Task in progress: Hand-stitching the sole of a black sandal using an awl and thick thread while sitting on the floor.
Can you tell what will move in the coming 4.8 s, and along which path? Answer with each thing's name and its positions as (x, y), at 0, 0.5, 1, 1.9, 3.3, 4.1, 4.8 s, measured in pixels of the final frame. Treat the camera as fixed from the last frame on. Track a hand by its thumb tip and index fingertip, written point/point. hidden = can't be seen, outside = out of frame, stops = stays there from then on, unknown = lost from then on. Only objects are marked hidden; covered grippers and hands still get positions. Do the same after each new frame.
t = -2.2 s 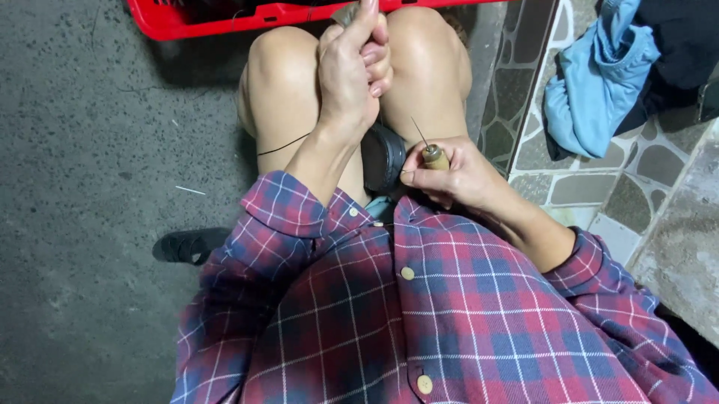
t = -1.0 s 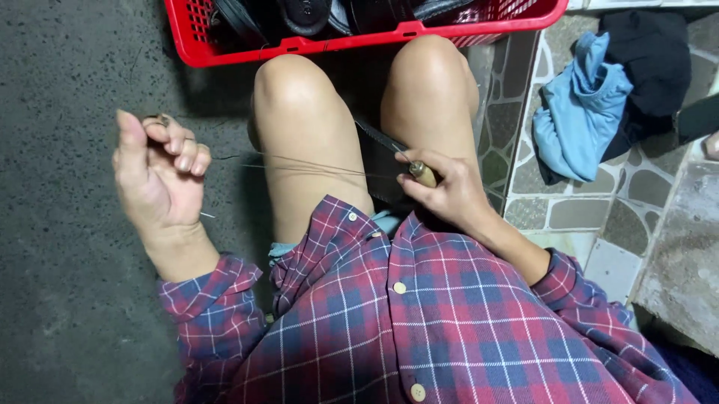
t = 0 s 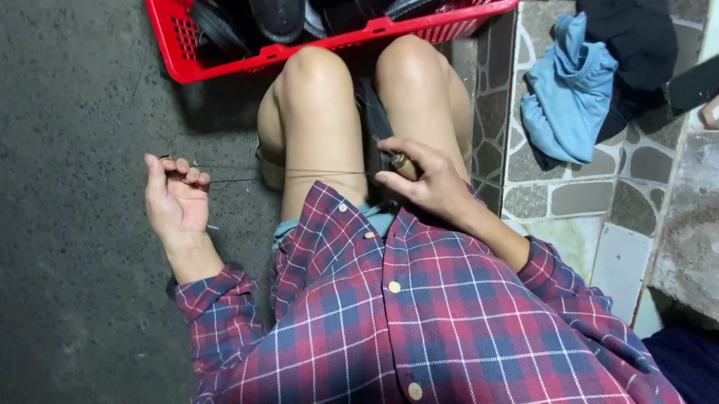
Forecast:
black slide sandal: (374, 129) (380, 128) (383, 128) (378, 130) (379, 126) (377, 127) (349, 120)
wooden-handled awl: (402, 164) (425, 167) (431, 176) (432, 182) (440, 170) (430, 175) (448, 161)
thick black thread: (286, 173) (318, 164) (299, 178) (299, 178) (299, 178) (299, 178) (294, 235)
left hand: (144, 157)/(170, 168) (257, 166)/(235, 136) (398, 187)/(387, 126) (408, 188)/(398, 139) (412, 187)/(399, 139) (407, 191)/(397, 138) (387, 206)/(370, 218)
right hand: (382, 175)/(383, 144) (421, 177)/(409, 142) (425, 189)/(412, 156) (433, 192)/(415, 169) (441, 180)/(412, 166) (422, 182)/(412, 175) (445, 170)/(431, 163)

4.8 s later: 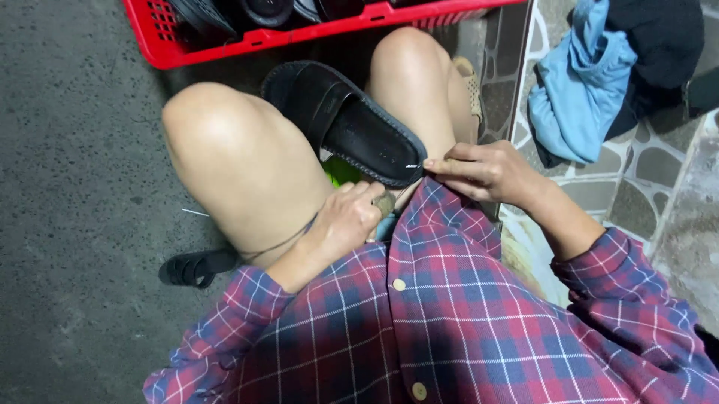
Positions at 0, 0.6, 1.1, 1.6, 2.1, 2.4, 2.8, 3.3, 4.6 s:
black slide sandal: (346, 121) (353, 143) (352, 155) (354, 139) (393, 154) (383, 142) (375, 141) (380, 149) (370, 141)
wooden-handled awl: (447, 166) (447, 161) (448, 153) (428, 187) (439, 207) (436, 197) (434, 183) (448, 185) (424, 186)
thick black thread: (286, 240) (287, 246) (300, 253) (299, 220) (308, 185) (298, 175) hidden hidden (310, 177)
left hand: (383, 210)/(366, 221) (386, 228)/(377, 227) (395, 222)/(381, 224) (381, 225)/(371, 226) (384, 230)/(375, 226) (381, 217)/(377, 207) (361, 116)/(366, 109) (352, 104)/(354, 94) (384, 194)/(369, 197)
right hand: (444, 176)/(429, 168) (443, 176)/(427, 171) (443, 168)/(429, 164) (425, 195)/(408, 190) (439, 217)/(419, 205) (434, 212)/(417, 198) (430, 198)/(418, 186) (437, 200)/(427, 186) (420, 197)/(406, 186)

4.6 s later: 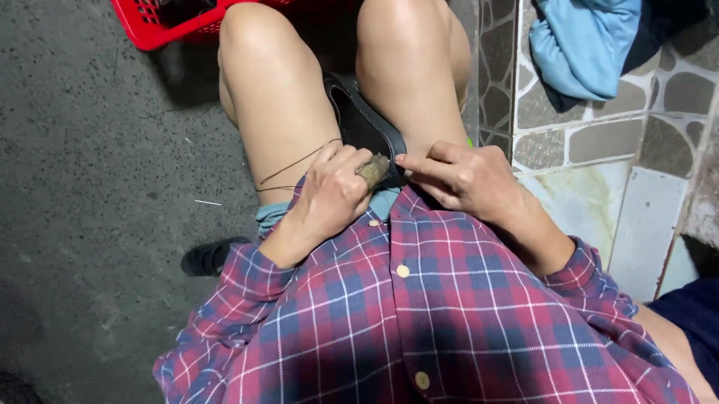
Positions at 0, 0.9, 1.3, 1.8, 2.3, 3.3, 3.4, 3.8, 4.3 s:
black slide sandal: (362, 123) (369, 123) (366, 132) (376, 129) (376, 129) (371, 128) (372, 130) (370, 137) (377, 160)
wooden-handled awl: (425, 166) (429, 168) (459, 174) (478, 180) (444, 189) (631, 111) (539, 131) (443, 165) (443, 163)
thick black thread: (298, 168) (312, 152) (290, 192) (293, 187) (296, 190) (450, 156) (451, 158) (435, 115) (435, 119)
left hand: (381, 179)/(366, 183) (379, 181)/(381, 163) (383, 176)/(381, 159) (390, 171)/(385, 161) (409, 182)/(399, 187) (382, 179)/(379, 149) (387, 181)/(374, 159) (380, 170)/(383, 176) (349, 19)/(369, 59)
right hand: (421, 179)/(405, 168) (425, 178)/(402, 168) (465, 187)/(429, 170) (449, 194)/(447, 166) (414, 199)/(417, 191) (663, 76)/(647, 58) (526, 133)/(526, 95) (425, 177)/(427, 167) (420, 186)/(415, 185)

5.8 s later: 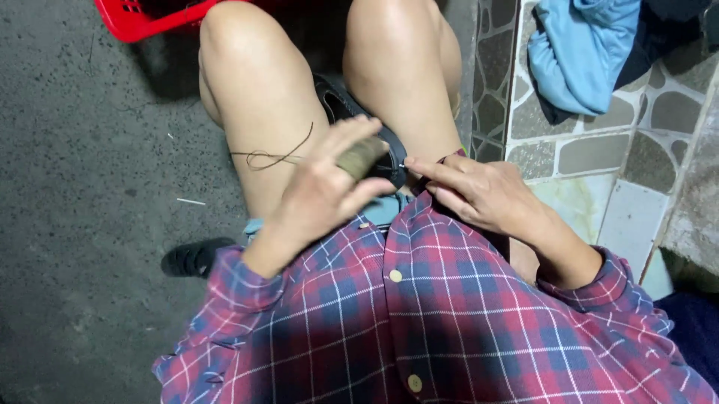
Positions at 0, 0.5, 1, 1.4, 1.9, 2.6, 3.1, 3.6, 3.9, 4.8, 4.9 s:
black slide sandal: (357, 121) (360, 122) (355, 125) (352, 125) (351, 128) (363, 138) stops
thick black thread: (275, 157) (275, 157) (275, 157) (275, 157) (275, 157) (289, 171) (289, 174) (292, 172) (288, 173) (287, 185) (288, 184)
left hand: (387, 180)/(375, 146) (401, 192)/(394, 142) (402, 194)/(394, 147) (403, 195)/(394, 148) (404, 191)/(393, 144) (361, 192)/(353, 190) (378, 180)/(383, 170) (395, 194)/(399, 184) (340, 184)/(341, 180) (381, 189)/(380, 166) (380, 189)/(378, 165)
right hand: (436, 185)/(414, 162) (437, 188)/(408, 165) (442, 187)/(409, 170) (435, 185)/(407, 176) (422, 183)/(408, 174) (422, 180)/(411, 173) (424, 181)/(400, 168) stops

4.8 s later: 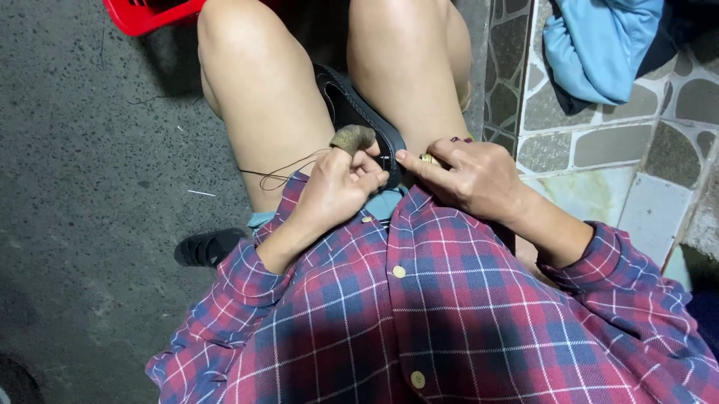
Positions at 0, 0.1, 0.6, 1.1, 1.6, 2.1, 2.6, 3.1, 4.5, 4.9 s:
black slide sandal: (359, 121) (361, 121) (371, 132) (366, 117) (366, 117) (366, 117) (366, 117) (366, 117) (379, 128) (388, 145)
wooden-handled awl: (428, 160) (429, 161) (495, 157) (477, 169) (458, 172) (440, 183) (433, 172) (432, 172) (462, 153) (459, 136)
thick black thread: (283, 175) (284, 175) (297, 173) (286, 158) (300, 152) (298, 149) (298, 150) (297, 151) (283, 169) (298, 125)
left hand: (381, 178)/(381, 155) (381, 179)/(379, 154) (400, 154)/(396, 140) (387, 159)/(379, 154) (402, 168)/(399, 176) (395, 167)/(396, 183) (386, 166)/(390, 173) (384, 169)/(389, 171) (361, 151)/(371, 165) (361, 11)/(380, 43)
right hand: (424, 171)/(400, 156) (426, 170)/(401, 156) (495, 177)/(458, 159) (451, 190)/(444, 159) (428, 176)/(430, 166) (428, 192)/(430, 180) (435, 183)/(428, 171) (433, 186)/(424, 174) (428, 171)/(426, 166) (428, 162)/(423, 161)

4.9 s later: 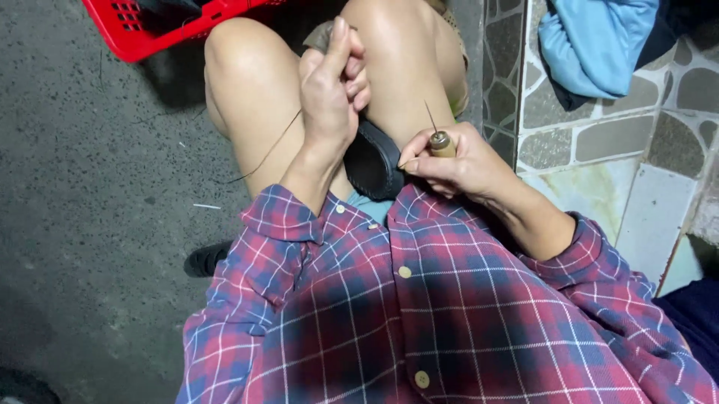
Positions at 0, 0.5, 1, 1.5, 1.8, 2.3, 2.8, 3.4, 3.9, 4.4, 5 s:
black slide sandal: (371, 155) (368, 152) (361, 141) (342, 130) (346, 127) (345, 130) (341, 129) (340, 133) (349, 114) (356, 106) (370, 104)
wooden-handled awl: (440, 143) (434, 147) (459, 145) (426, 167) (427, 165) (429, 164) (419, 161) (414, 166) (406, 177) (407, 169) (414, 169)
thick black thread: (275, 144) (264, 145) (317, 168) (251, 168) (251, 168) (251, 168) (251, 168) (251, 168) (251, 168) (251, 168) (330, 164)
left hand: (332, 27)/(354, 57) (322, 22)/(342, 50) (276, 130)/(293, 143) (391, 187)/(375, 140) (401, 196)/(376, 165) (399, 195)/(386, 149) (400, 196)/(388, 146) (397, 193)/(383, 145) (385, 188)/(375, 137) (353, 156)/(366, 132) (280, 161)/(282, 151)
right hand: (411, 169)/(406, 169) (415, 175)/(410, 176) (447, 153)/(429, 118) (428, 180)/(401, 160) (427, 180)/(399, 163) (439, 176)/(403, 166) (421, 179)/(397, 173) (405, 178)/(394, 173) (401, 186)/(389, 174) (404, 174)/(391, 164) (410, 173)/(392, 165)

